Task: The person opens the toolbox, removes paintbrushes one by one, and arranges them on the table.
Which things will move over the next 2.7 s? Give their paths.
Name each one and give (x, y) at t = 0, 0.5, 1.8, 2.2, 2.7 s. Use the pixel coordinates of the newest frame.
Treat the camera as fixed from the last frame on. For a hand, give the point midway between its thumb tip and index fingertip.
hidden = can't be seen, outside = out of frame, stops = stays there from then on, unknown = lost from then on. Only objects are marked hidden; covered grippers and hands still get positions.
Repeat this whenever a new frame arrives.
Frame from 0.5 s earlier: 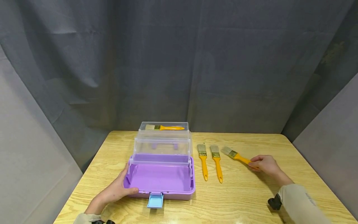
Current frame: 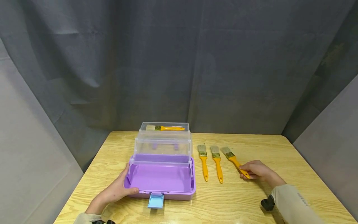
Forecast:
right hand: (242, 167) (236, 167) (237, 170) (233, 156) unknown

